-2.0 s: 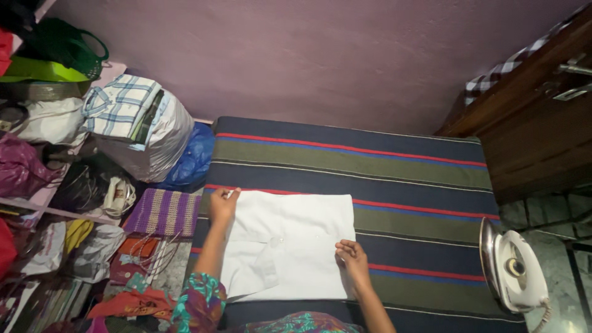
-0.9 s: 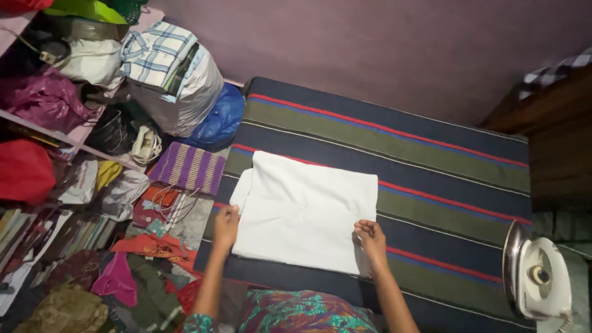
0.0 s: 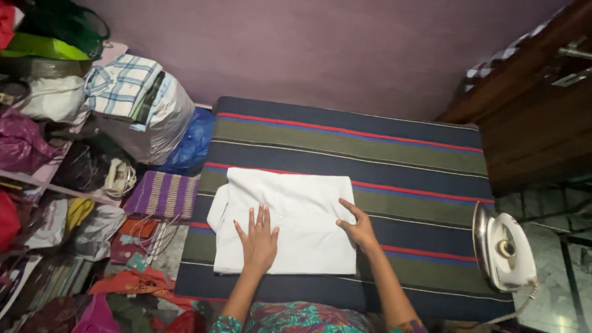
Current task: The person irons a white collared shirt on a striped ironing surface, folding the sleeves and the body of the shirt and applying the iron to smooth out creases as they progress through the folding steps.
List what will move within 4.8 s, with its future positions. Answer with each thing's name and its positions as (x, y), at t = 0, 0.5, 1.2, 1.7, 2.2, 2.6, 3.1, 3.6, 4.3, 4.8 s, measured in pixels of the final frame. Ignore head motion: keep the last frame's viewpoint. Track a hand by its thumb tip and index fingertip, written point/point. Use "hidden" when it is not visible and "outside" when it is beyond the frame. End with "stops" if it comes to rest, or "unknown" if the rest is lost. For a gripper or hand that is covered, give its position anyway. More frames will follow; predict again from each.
white collared shirt: (287, 223) (377, 232) (375, 234) (379, 235) stops
white corded clothes iron: (503, 249) (503, 249) (503, 249) (499, 259) (472, 266) (448, 251) (446, 248) (422, 260) (401, 232) (406, 232)
left hand: (278, 229)/(266, 208) (328, 237)/(324, 218) (318, 213)/(312, 212) (319, 210)/(313, 214) (379, 247)/(375, 227) (389, 269)/(376, 234) (378, 257)/(368, 229) (354, 252)/(346, 227) (350, 248)/(341, 227) (350, 247)/(342, 226)
right hand: (338, 223)/(341, 201) (430, 238)/(440, 211) (482, 254)/(485, 243) (502, 243)/(501, 252) (475, 251)/(469, 260) (449, 230)/(451, 239) (448, 229)/(447, 240) (424, 246)/(423, 247) (400, 212)/(401, 221) (406, 212)/(412, 215)

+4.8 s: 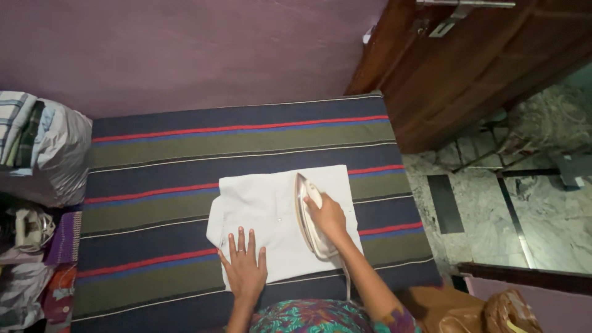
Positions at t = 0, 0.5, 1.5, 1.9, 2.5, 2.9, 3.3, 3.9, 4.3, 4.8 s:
white corded clothes iron: (316, 217) (321, 217) (316, 215) (319, 235) (261, 227) (251, 228) (240, 215) (255, 268) (284, 276) (345, 272)
left hand: (263, 250)/(250, 230) (266, 249)/(254, 230) (265, 252)/(253, 232) (245, 258)/(231, 241) (188, 288)/(179, 277) (180, 286)/(173, 274) (184, 285)/(176, 271) (186, 282)/(171, 260) (222, 266)/(216, 244) (279, 255)/(268, 227)
right hand: (306, 199)/(317, 199) (363, 256)/(369, 260) (306, 192)/(319, 192) (310, 214)/(319, 219) (247, 208)/(261, 214) (236, 210)/(247, 210) (228, 194)/(240, 200) (244, 248)/(254, 249) (278, 261)/(292, 261) (343, 255)/(355, 257)

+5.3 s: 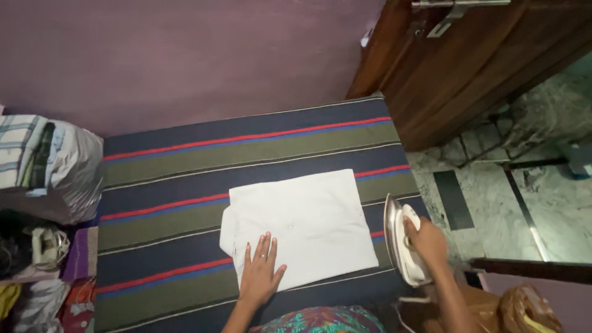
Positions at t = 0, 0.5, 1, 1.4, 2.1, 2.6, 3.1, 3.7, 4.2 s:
white collared shirt: (300, 230) (300, 234) (307, 235) (274, 236) (303, 238) (270, 233) (261, 241) (277, 217) (312, 222)
left hand: (284, 266)/(272, 238) (282, 264)/(272, 240) (311, 247)/(302, 224) (305, 262)/(299, 241) (301, 206)/(294, 186) (248, 239)/(252, 231) (241, 271)/(238, 267) (219, 278)/(234, 280) (222, 275)/(233, 278)
right hand: (406, 219)/(419, 228) (350, 217)/(361, 209) (342, 218)/(344, 201) (269, 229)/(266, 206) (344, 226)/(345, 206) (251, 241)/(253, 213) (292, 230)/(295, 214) (289, 201)/(287, 186) (317, 260)/(305, 245)

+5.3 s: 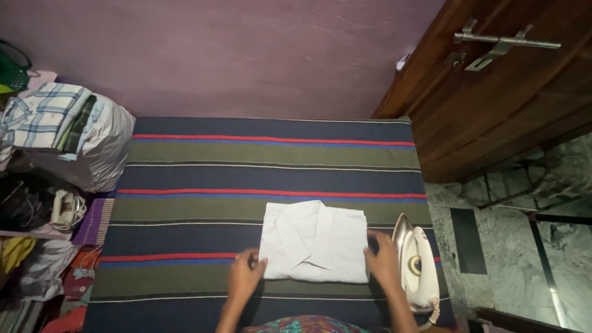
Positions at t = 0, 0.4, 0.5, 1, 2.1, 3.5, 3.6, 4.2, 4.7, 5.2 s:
white corded clothes iron: (413, 265) (413, 265) (413, 265) (413, 265) (413, 265) (410, 266) (412, 266) (356, 277) (352, 251) (344, 267)
left hand: (266, 259)/(258, 255) (272, 222)/(266, 220) (272, 222)/(267, 220) (298, 252)/(290, 236) (303, 252)/(284, 229) (267, 263)/(258, 244) (262, 265)/(253, 247) (262, 268)/(258, 254) stops
right hand: (364, 250)/(370, 231) (350, 226)/(353, 220) (350, 226)/(353, 221) (304, 215)/(303, 204) (296, 216)/(293, 206) (414, 248)/(430, 247) (415, 247)/(426, 250) (353, 256)/(363, 258) (347, 229)/(357, 232) (342, 249)/(351, 252)

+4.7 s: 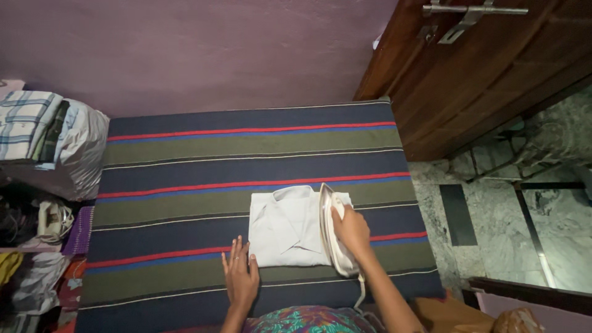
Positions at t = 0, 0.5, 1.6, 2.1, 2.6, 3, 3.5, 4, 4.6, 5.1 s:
white corded clothes iron: (339, 230) (331, 245) (296, 245) (277, 222) (278, 258) (248, 234) (251, 250) (331, 289) (383, 234) (376, 219)
left hand: (252, 255)/(247, 243) (252, 254)/(248, 242) (251, 253)/(246, 243) (250, 254)/(245, 245) (238, 254)/(240, 246) (208, 245)/(215, 244) (198, 244)/(207, 239) (208, 243)/(215, 240) (259, 250)/(237, 244) (260, 253)/(263, 257)
right hand: (333, 210)/(344, 212) (329, 228)/(339, 231) (289, 230)/(302, 228) (269, 198)/(282, 201) (271, 236)/(287, 237) (244, 214)/(260, 215) (242, 240)/(258, 240) (332, 285)/(337, 273) (381, 215)/(391, 221) (308, 264)/(304, 235)

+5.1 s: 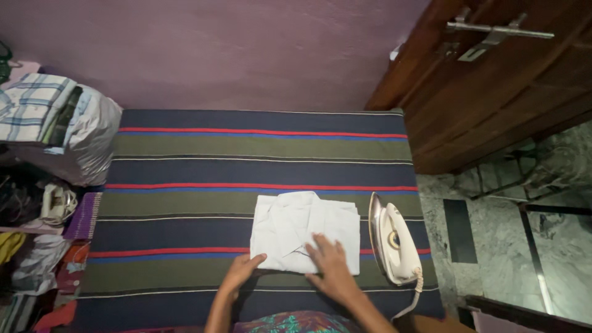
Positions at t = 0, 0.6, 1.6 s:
white collared shirt: (305, 233) (305, 224) outside
left hand: (263, 255)/(265, 260) (248, 243)/(255, 246) (240, 264)/(250, 254)
right hand: (310, 272)/(310, 242) (310, 251)/(295, 225) outside

